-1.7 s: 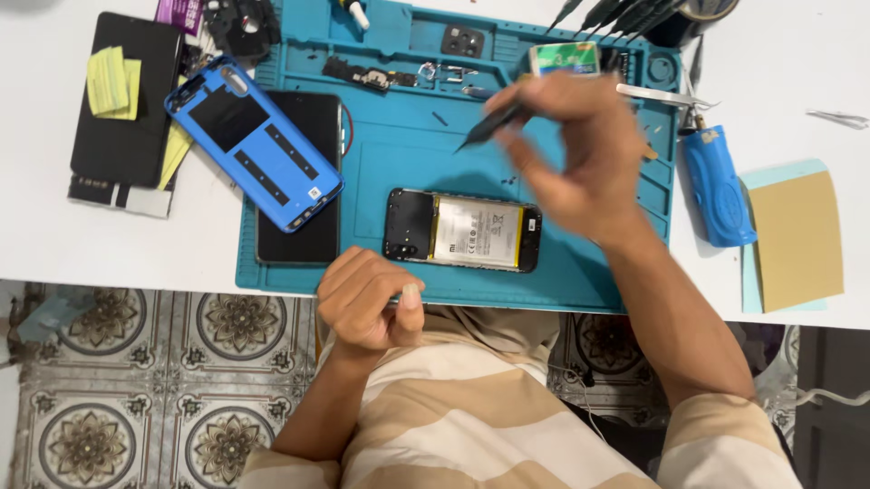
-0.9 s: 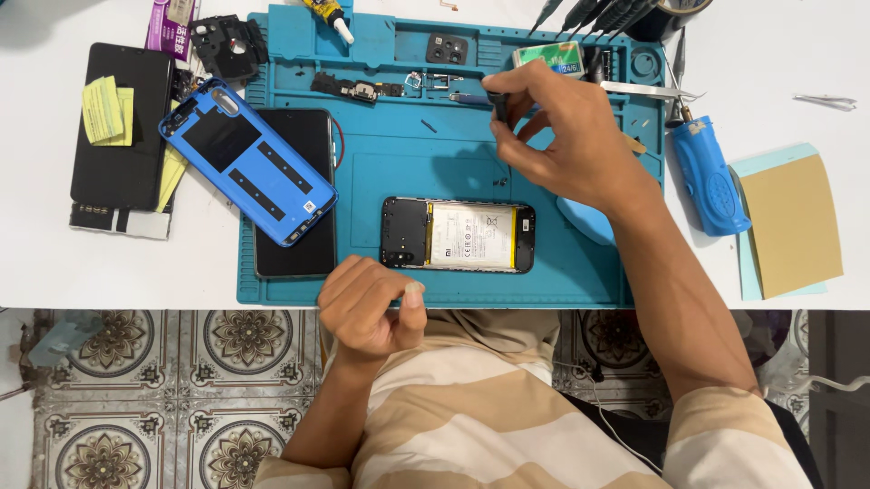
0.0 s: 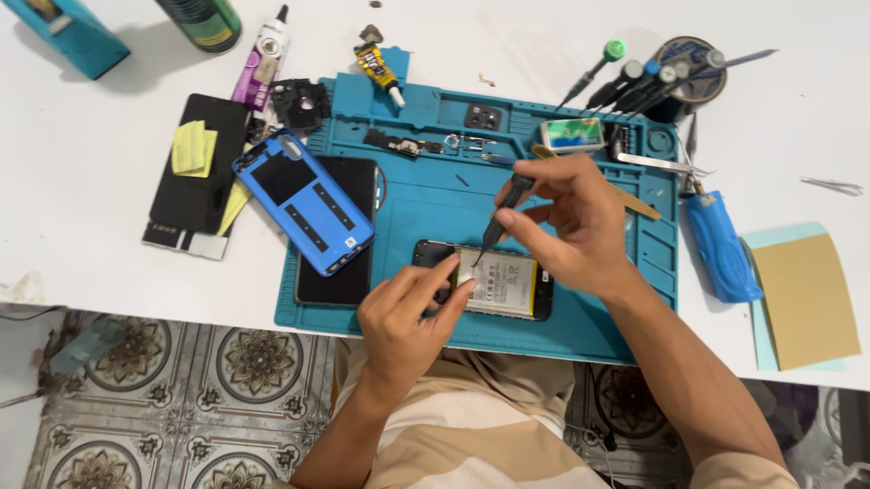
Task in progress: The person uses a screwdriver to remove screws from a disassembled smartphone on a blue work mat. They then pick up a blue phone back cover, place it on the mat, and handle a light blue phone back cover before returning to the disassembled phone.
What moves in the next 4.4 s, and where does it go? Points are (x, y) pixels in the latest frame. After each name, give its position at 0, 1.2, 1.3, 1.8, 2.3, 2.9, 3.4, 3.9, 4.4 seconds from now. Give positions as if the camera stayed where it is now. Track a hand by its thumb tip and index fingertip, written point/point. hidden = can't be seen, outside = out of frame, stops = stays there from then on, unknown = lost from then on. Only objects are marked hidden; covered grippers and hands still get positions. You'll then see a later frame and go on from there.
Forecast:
dark gray precision screwdriver: (504, 212) (482, 225) (481, 225) (478, 228) (529, 195) (550, 270) (545, 263) (550, 271) (551, 274)
disassembled smartphone with exposed battery: (483, 281) (475, 277) (474, 276) (471, 274) (469, 263) (439, 295) (445, 286) (454, 290) (452, 294)
left hand: (468, 287)/(455, 263) (454, 280)/(443, 275) (454, 279)/(443, 276) (453, 275)/(440, 272) (462, 283)/(439, 260) (507, 338)/(487, 279) (516, 333)/(503, 270) (524, 339)/(511, 277) (519, 343)/(505, 282)
right hand: (505, 216)/(518, 173) (484, 231)/(499, 191) (483, 232)/(498, 191) (481, 236)/(496, 196) (524, 220)/(551, 175) (547, 277)/(580, 261) (531, 272)/(565, 251) (536, 294)/(562, 262) (536, 287)/(567, 266)

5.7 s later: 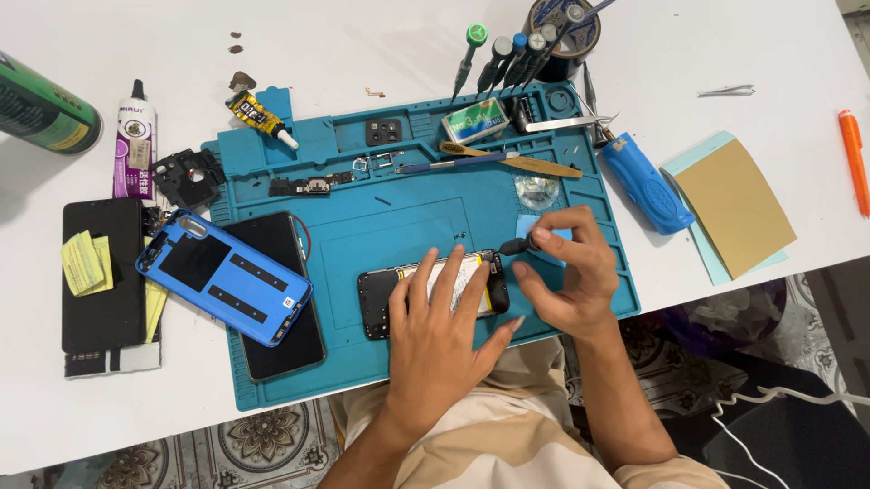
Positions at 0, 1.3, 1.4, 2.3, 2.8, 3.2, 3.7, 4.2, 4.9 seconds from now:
dark gray precision screwdriver: (523, 243) (511, 238) (514, 238) (533, 259) (548, 247) (568, 254) (557, 258) (552, 254) (549, 252)
disassembled smartphone with exposed battery: (432, 293) (438, 290) (440, 290) (454, 287) stops
left hand: (516, 322)/(482, 265) (525, 308)/(491, 263) (526, 305)/(493, 258) (482, 263)/(472, 254) (470, 245)/(457, 244) (491, 250)/(477, 249) (499, 253)/(489, 249) stops
right hand: (516, 261)/(537, 234) (520, 249)/(544, 237) (523, 250)/(549, 238) (550, 269)/(590, 257) (557, 256)/(596, 246) (573, 263)/(612, 248) (573, 265)/(603, 248) (564, 262)/(591, 248) (558, 262)/(587, 247)

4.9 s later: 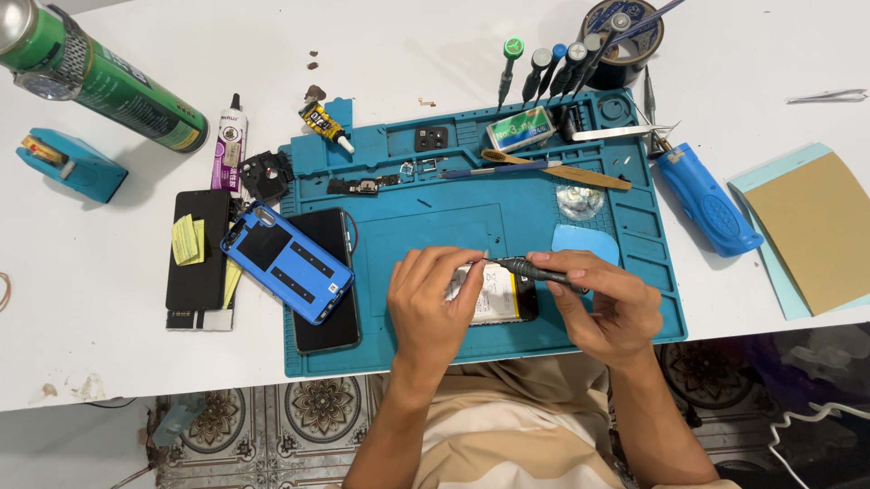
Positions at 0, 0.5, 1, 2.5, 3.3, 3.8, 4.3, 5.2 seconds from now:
dark gray precision screwdriver: (536, 270) (564, 273) (576, 291) (512, 272) (476, 263) (478, 271) (465, 268) (545, 237)
disassembled smartphone with exposed battery: (469, 293) (464, 297) (461, 299) (443, 344) (439, 333) (441, 338) (430, 331) (454, 327)
left hand: (483, 264)/(477, 256) (511, 298)/(483, 259) (510, 334)/(470, 265) (428, 316)/(418, 256) (414, 305)/(400, 246) (418, 316)/(408, 259) (362, 324)/(392, 251) (369, 275)/(439, 279)
right hand: (550, 282)/(574, 269) (572, 278)/(618, 262) (583, 289)/(618, 275) (512, 278)/(550, 262) (479, 281)/(486, 254) (475, 283)/(480, 256) (468, 280)/(473, 245) (537, 247)/(587, 199)

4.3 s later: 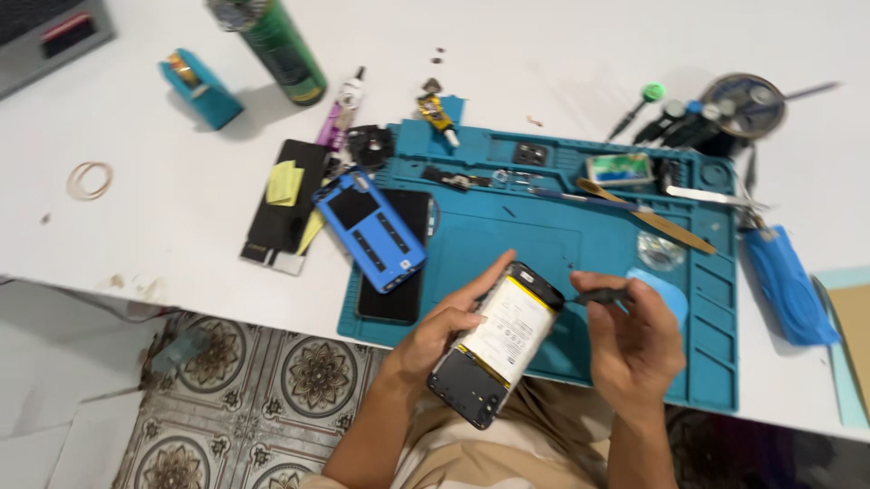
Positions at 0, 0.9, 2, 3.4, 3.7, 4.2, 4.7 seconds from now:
dark gray precision screwdriver: (601, 295) (676, 287) (572, 321) (573, 324) (564, 326) (558, 318) (594, 288)
disassembled smartphone with exposed battery: (496, 344) (518, 344) (445, 304) (449, 306) (448, 307) (438, 311) (436, 315)
left hand: (475, 318)/(510, 258) (495, 275)/(557, 297) (434, 268)/(455, 254) (446, 277)/(456, 250) (444, 271)/(458, 251) (438, 284)/(444, 256) (435, 281)/(458, 282)
right hand: (593, 306)/(627, 275) (668, 295)/(731, 264) (573, 334)/(616, 314) (563, 344)/(615, 318) (552, 342)/(606, 319) (557, 331)/(594, 301) (597, 299)/(633, 285)

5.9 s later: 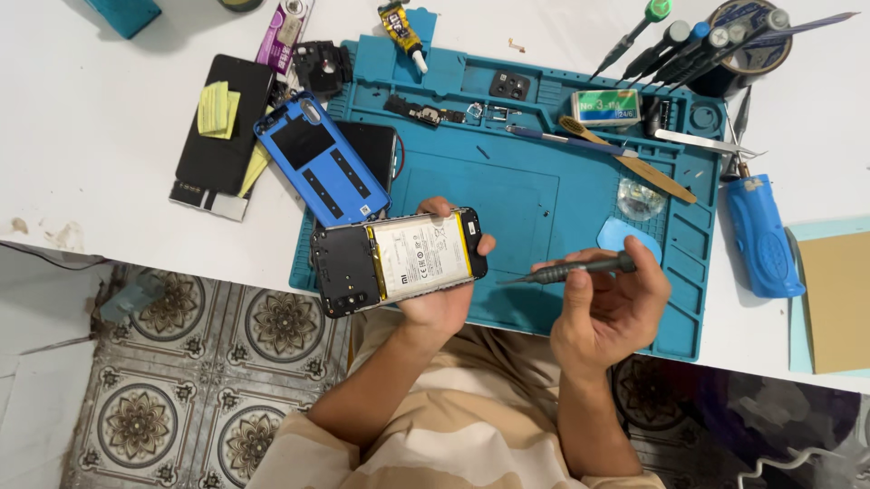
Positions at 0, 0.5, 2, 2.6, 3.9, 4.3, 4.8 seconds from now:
dark gray precision screwdriver: (571, 269) (537, 248) (541, 218) (540, 217) (558, 258) (532, 265) (535, 268)
disassembled smartphone with exposed battery: (400, 261) (398, 251) (418, 277) (425, 272) (402, 255) stops
left hand: (389, 249)/(429, 222) (386, 230)/(435, 213) (457, 206)/(467, 238) (458, 199)/(465, 232) (391, 185)/(428, 215) (402, 186)/(429, 226) (403, 184)/(430, 226)
right hand: (580, 267)/(629, 241) (539, 247)/(584, 216) (546, 219)/(602, 199) (542, 220)/(599, 202) (564, 256)/(623, 258) (535, 273)/(592, 266) (533, 274)/(586, 267)

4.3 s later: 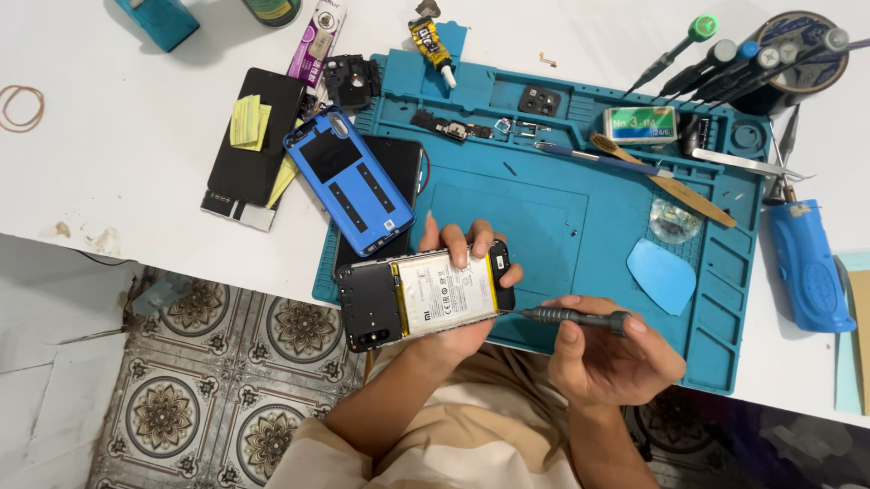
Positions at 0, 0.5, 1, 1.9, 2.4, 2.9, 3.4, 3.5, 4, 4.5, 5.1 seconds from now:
dark gray precision screwdriver: (565, 315) (568, 318) (559, 328) (543, 336) (534, 331) (537, 336) (537, 339) (538, 338) (566, 328) (632, 253) (643, 256)
right hand: (568, 323)/(634, 323) (566, 324)/(627, 324) (544, 333)/(612, 331) (522, 339)/(583, 342) (520, 333)/(578, 334) (522, 335)/(577, 342) (527, 338)/(578, 348) (522, 337)/(574, 346) (545, 330)/(619, 331) (633, 263)/(672, 253) (653, 263)/(712, 269)

